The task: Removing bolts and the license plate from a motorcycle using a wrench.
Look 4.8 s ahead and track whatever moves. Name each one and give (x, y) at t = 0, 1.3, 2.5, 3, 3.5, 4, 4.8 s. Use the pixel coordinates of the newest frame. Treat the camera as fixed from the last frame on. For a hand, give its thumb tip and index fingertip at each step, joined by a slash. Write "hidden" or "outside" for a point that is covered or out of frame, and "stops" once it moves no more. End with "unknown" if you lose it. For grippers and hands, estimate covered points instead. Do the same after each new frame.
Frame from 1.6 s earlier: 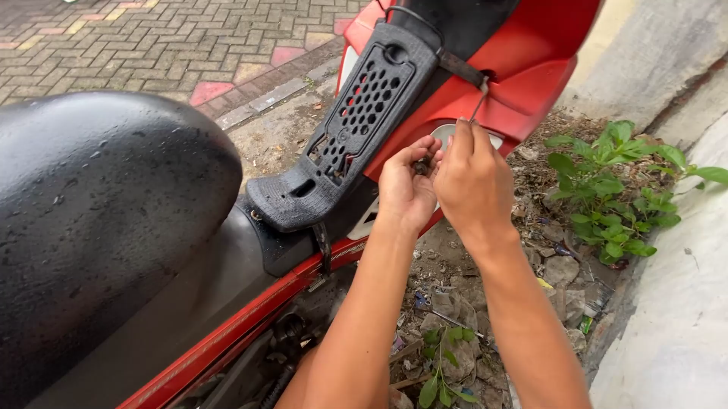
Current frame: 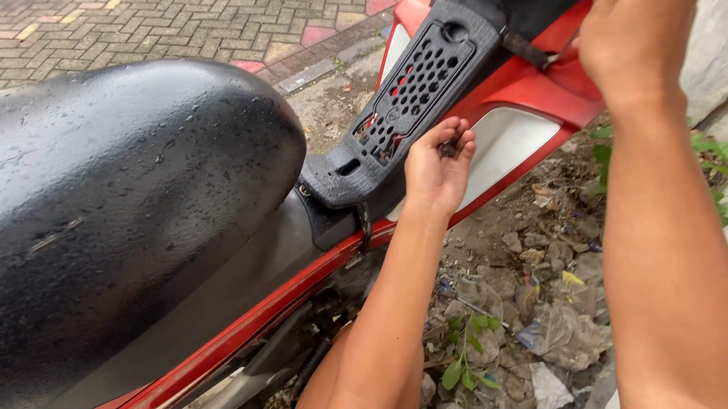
silver offset ring wrench: (572, 48) (542, 111) (590, 23) (569, 107) (533, 111) (524, 107) (522, 105)
handful of small dark bolts: (448, 149) (465, 157) (450, 150) (457, 155) stops
left hand: (453, 129)/(454, 123) (472, 142)/(476, 130) (456, 133)/(458, 127) (464, 139)/(466, 128) stops
right hand: outside/(605, 0) (519, 134)/(526, 119) outside (575, 130)/(562, 122) (501, 138)/(513, 122) (490, 139)/(500, 126) (493, 140)/(490, 131)

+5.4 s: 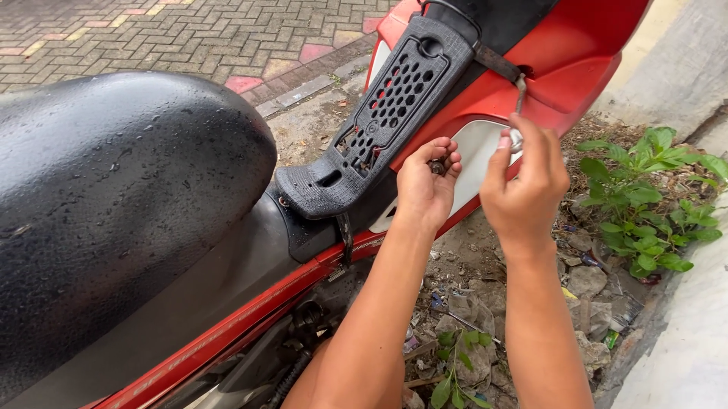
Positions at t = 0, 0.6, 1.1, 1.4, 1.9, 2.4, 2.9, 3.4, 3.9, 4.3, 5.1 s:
silver offset ring wrench: (519, 107) (533, 110) (532, 111) (513, 112) (509, 105) (524, 80) (556, 44) (529, 113) (515, 121) (514, 114) (554, 42)
right hand: (509, 137)/(509, 120) (542, 133)/(538, 114) (542, 129)/(540, 117) (501, 138)/(507, 119) (495, 106)/(500, 94) (509, 76)/(514, 74) (580, 6)/(561, 24) (533, 137)/(530, 118) (504, 151)/(508, 125) (500, 131)/(500, 113) (593, 7)/(569, 10)

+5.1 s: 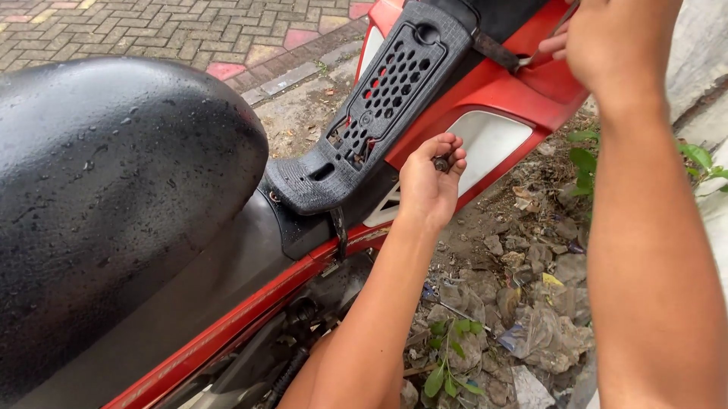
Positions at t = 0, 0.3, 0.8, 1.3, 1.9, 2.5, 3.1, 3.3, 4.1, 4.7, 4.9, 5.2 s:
silver offset ring wrench: (559, 28) (577, 39) (525, 111) (498, 95) (521, 102) (546, 110) outside (718, 105) (519, 105) (529, 121) (529, 113) (518, 109)
left hand: (447, 147)/(451, 138) (449, 144)/(453, 137) (448, 146)/(450, 135) (444, 144)/(448, 132) (444, 145)/(446, 133) (439, 142)/(444, 138) (470, 43)/(486, 38) (464, 52)/(473, 52) (482, 60)/(484, 41) (442, 164)/(449, 151) (449, 168)/(457, 156) (447, 167)/(454, 158)
right hand: outside (594, 8)/(569, 32) (514, 143)/(518, 121) (463, 114)/(476, 106) (545, 25)/(543, 38) (564, 133)/(553, 116) outside outside (496, 132)/(504, 112) (526, 154)/(513, 137) (529, 137)/(515, 124) (507, 128)/(497, 120)

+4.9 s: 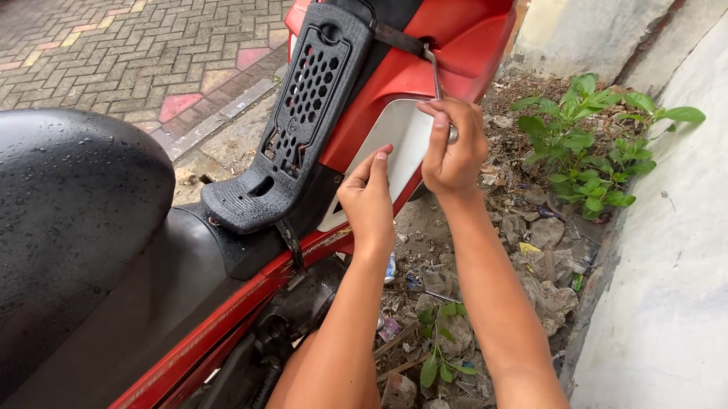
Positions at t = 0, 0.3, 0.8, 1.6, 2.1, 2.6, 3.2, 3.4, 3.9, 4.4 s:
silver offset ring wrench: (438, 91) (428, 88) (430, 95) (422, 98) (456, 1) (436, 78) (429, 89) (430, 85) (447, 83) (427, 86)
left hand: (382, 157)/(389, 145) (383, 157)/(390, 148) (364, 149)/(381, 140) (383, 159)/(383, 144) (391, 156)/(400, 143) (423, 160)/(431, 147) (427, 172)/(438, 158) (418, 174)/(427, 158) (411, 173)/(419, 155) (401, 168)/(411, 151)
right hand: (443, 114)/(429, 104) (421, 109)/(412, 103) (431, 126)/(420, 112) (410, 125)/(408, 115) outside (442, 98)/(439, 87) (433, 108)/(427, 100) (434, 106)/(430, 97) (452, 101)/(451, 83) (421, 112)/(420, 94)

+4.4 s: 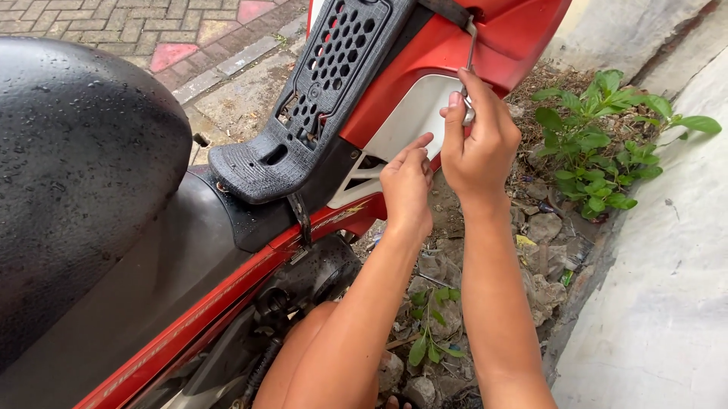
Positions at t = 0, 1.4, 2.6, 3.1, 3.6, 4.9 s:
silver offset ring wrench: (470, 68) (449, 60) outside outside (537, 108) (419, 166)
left hand: (423, 155)/(433, 137) (410, 148)/(415, 131) (405, 146)/(415, 126) (403, 145)/(413, 125) (407, 141)/(421, 125) (354, 107)/(366, 119)
right hand: (459, 98)/(460, 77) (426, 82)/(430, 76) (526, 10)/outside outside (533, 104)/(500, 100) (434, 183)/(402, 152)

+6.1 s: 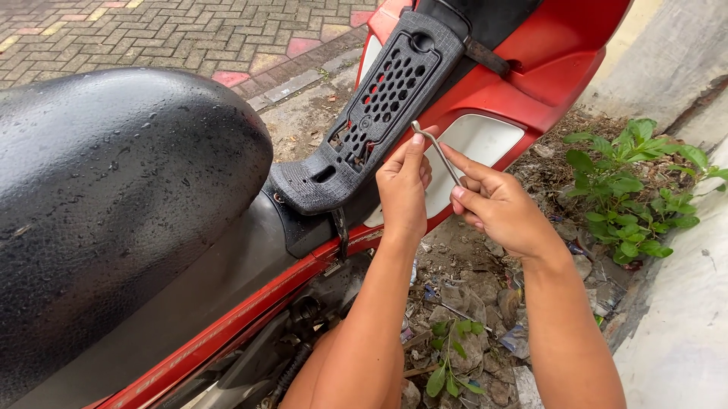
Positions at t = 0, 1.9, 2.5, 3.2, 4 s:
silver offset ring wrench: (448, 168) (646, 317) (505, 127) (498, 112) (503, 107)
left hand: (421, 137)/(433, 126) (422, 141)/(439, 132) (420, 144)/(428, 131) (412, 145)/(421, 129) (403, 145)/(418, 131)
right hand: (456, 193)/(443, 147) outside (503, 150)/(508, 107) (492, 111)/(515, 87) (500, 94)/(501, 86)

